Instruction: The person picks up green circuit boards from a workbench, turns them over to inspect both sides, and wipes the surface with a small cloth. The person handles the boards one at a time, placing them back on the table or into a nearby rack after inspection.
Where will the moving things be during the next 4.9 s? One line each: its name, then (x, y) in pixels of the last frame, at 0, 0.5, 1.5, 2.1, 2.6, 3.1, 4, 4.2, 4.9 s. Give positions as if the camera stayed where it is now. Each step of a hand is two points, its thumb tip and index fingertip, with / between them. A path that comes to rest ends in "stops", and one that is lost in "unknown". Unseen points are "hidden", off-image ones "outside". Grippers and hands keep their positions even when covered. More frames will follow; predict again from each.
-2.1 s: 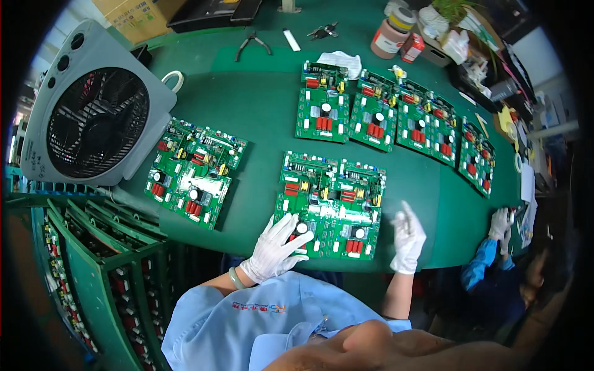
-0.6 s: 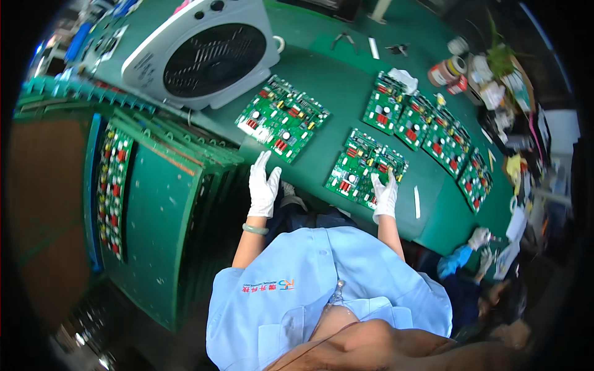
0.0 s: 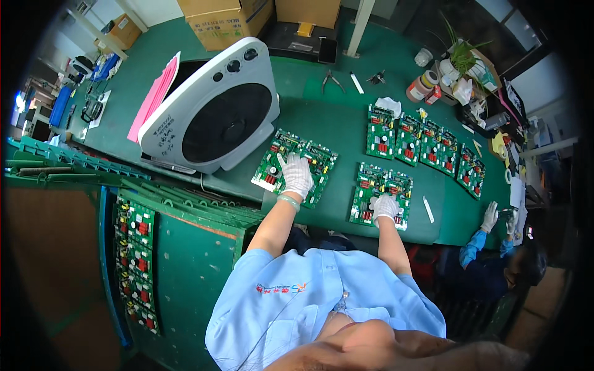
green circuit board: (278, 160) (278, 161) (278, 157) (283, 183) (207, 318) outside (148, 349) (151, 348) (152, 343)
green circuit board: (315, 173) (313, 173) (310, 170) (319, 177) (268, 316) outside (144, 339) stops
green circuit board: (369, 193) (370, 193) (366, 200) (389, 202) (339, 190) (229, 277) (208, 286) (208, 286) (209, 277)
green circuit board: (398, 199) (397, 197) (401, 198) (410, 192) (357, 175) (208, 298) (182, 302) (183, 303) (185, 296)
left hand: (309, 171)/(304, 162) (313, 167)/(311, 170) (298, 168)/(296, 165) (304, 169)/(303, 173) (240, 300)/(231, 306) (169, 368)/outside (142, 332)/(141, 336) (142, 334)/(139, 337) (147, 344)/(141, 342)
right hand: (373, 201)/(384, 200) (377, 202)/(378, 205) (377, 207)/(382, 209) (398, 196)/(403, 199) (355, 188)/(365, 187) (227, 282)/(231, 280) (204, 291)/(205, 290) (203, 291)/(204, 290) (205, 284)/(200, 279)

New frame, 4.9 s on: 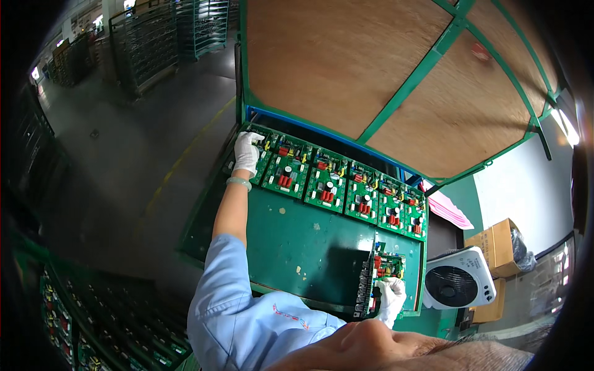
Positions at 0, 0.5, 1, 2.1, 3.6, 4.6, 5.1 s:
green circuit board: (371, 281) (364, 280) (365, 280) (338, 268) (220, 216) (218, 222) (219, 220)
green circuit board: (392, 274) (388, 274) (389, 277) (378, 282) (281, 243) (258, 238) (257, 238)
left hand: (254, 144)/(261, 138) (264, 166)/(252, 155) (298, 180)/(294, 158) (345, 287)/(344, 261) (218, 216)/(217, 212) (214, 220)/(214, 216) (213, 219)/(216, 216)
right hand: (380, 283)/(387, 281) (377, 282)/(382, 279) (377, 284)/(380, 284) (377, 292)/(386, 284) (282, 243)/(291, 243) (259, 241)/(265, 239) (259, 241)/(264, 239)

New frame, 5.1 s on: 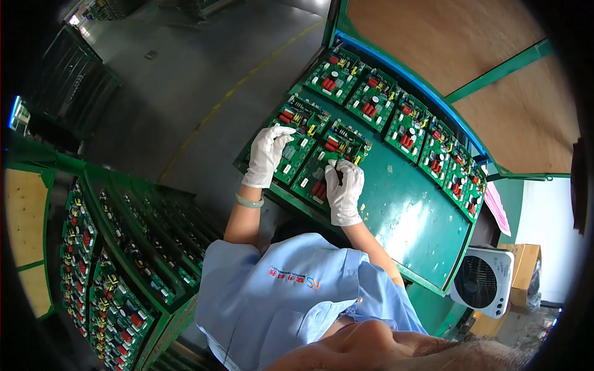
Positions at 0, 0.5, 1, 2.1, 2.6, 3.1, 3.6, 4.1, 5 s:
left hand: (287, 135)/(290, 132) (286, 136)/(290, 132) (285, 137)/(288, 132) (285, 136)/(289, 131) (270, 146)/(268, 137) (317, 153)/(319, 143) (413, 221)/(419, 215) (435, 328)/(439, 328) (412, 251)/(418, 242)
right hand: (331, 168)/(338, 167) (332, 169)/(337, 166) (330, 170)/(337, 167) (332, 170)/(337, 166) (392, 233)/(393, 228) (397, 257)/(399, 252) (402, 303)/(408, 300) (387, 350)/(387, 347) (423, 299)/(432, 292)

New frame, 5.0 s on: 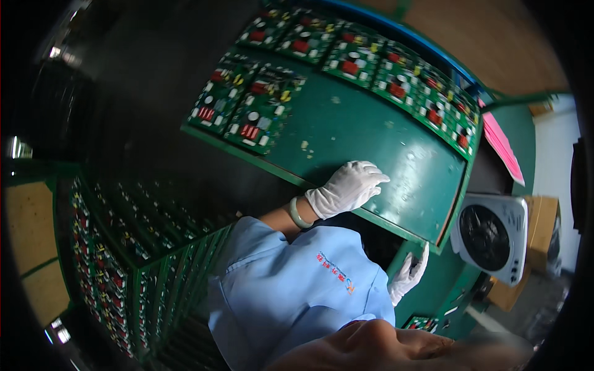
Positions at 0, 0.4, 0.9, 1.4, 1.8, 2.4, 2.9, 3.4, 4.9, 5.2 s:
left hand: (379, 191)/(386, 180) (360, 199)/(369, 172) (359, 209)/(370, 185) (326, 187)/(337, 179) (259, 126)/(263, 117) (258, 124)/(262, 116) (257, 124)/(261, 117) (260, 124)/(262, 117) (249, 115)/(252, 102) (239, 111)/(242, 100)
right hand: (412, 256)/(424, 246) (405, 232)/(415, 224) (402, 234)/(416, 229) (413, 219)/(416, 214) (293, 154)/(303, 161) (283, 147)/(294, 151) (278, 149)/(294, 151) (316, 156)/(314, 156) (415, 280)/(419, 275) (368, 314)/(374, 315)

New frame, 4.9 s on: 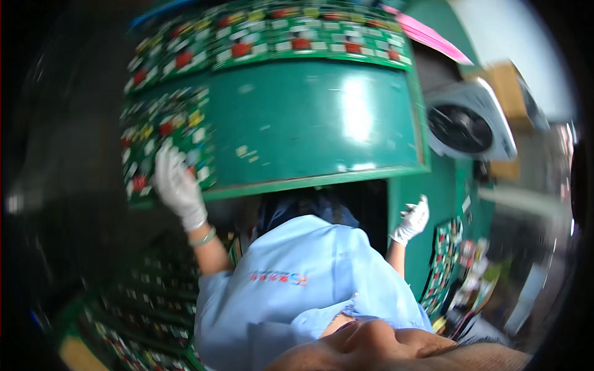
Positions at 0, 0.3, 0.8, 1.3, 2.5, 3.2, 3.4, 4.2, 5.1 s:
thin metal blade: hidden (411, 286) (410, 284) hidden (182, 172) (179, 172) (183, 173) (176, 173) (175, 174)
left hand: (177, 161)/(171, 148) (167, 164)/(162, 151) (170, 153)/(169, 149) (169, 166)/(157, 161) (197, 172)/(184, 170) stops
right hand: (421, 202)/(421, 195) (398, 250)/(403, 247) (397, 291)/(403, 289) (403, 269)/(405, 271) (245, 173)/(229, 163) (244, 176)/(227, 165) (248, 180)/(228, 166) (242, 176)/(227, 164) (240, 180)/(229, 166)

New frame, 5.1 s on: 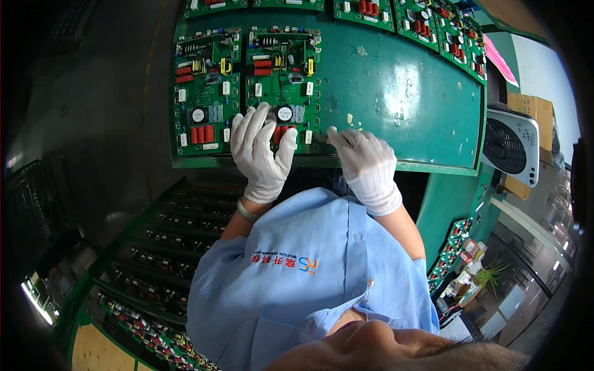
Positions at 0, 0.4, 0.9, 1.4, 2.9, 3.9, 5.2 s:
thin metal blade: (324, 139) (324, 138) (324, 138) (324, 141) (381, 140) (392, 158) (409, 180)
left hand: (292, 130)/(275, 121) (291, 129)/(275, 122) (291, 130)/(275, 121) (294, 130)/(274, 122) (293, 130)/(275, 122) (289, 132)/(272, 119) (305, 148)/(310, 144)
right hand: (345, 149)/(336, 131) (345, 146)/(336, 130) (343, 148)/(336, 132) (343, 152)/(336, 135) (380, 135)/(380, 126) (387, 147)/(395, 128) (405, 167)/(409, 152)

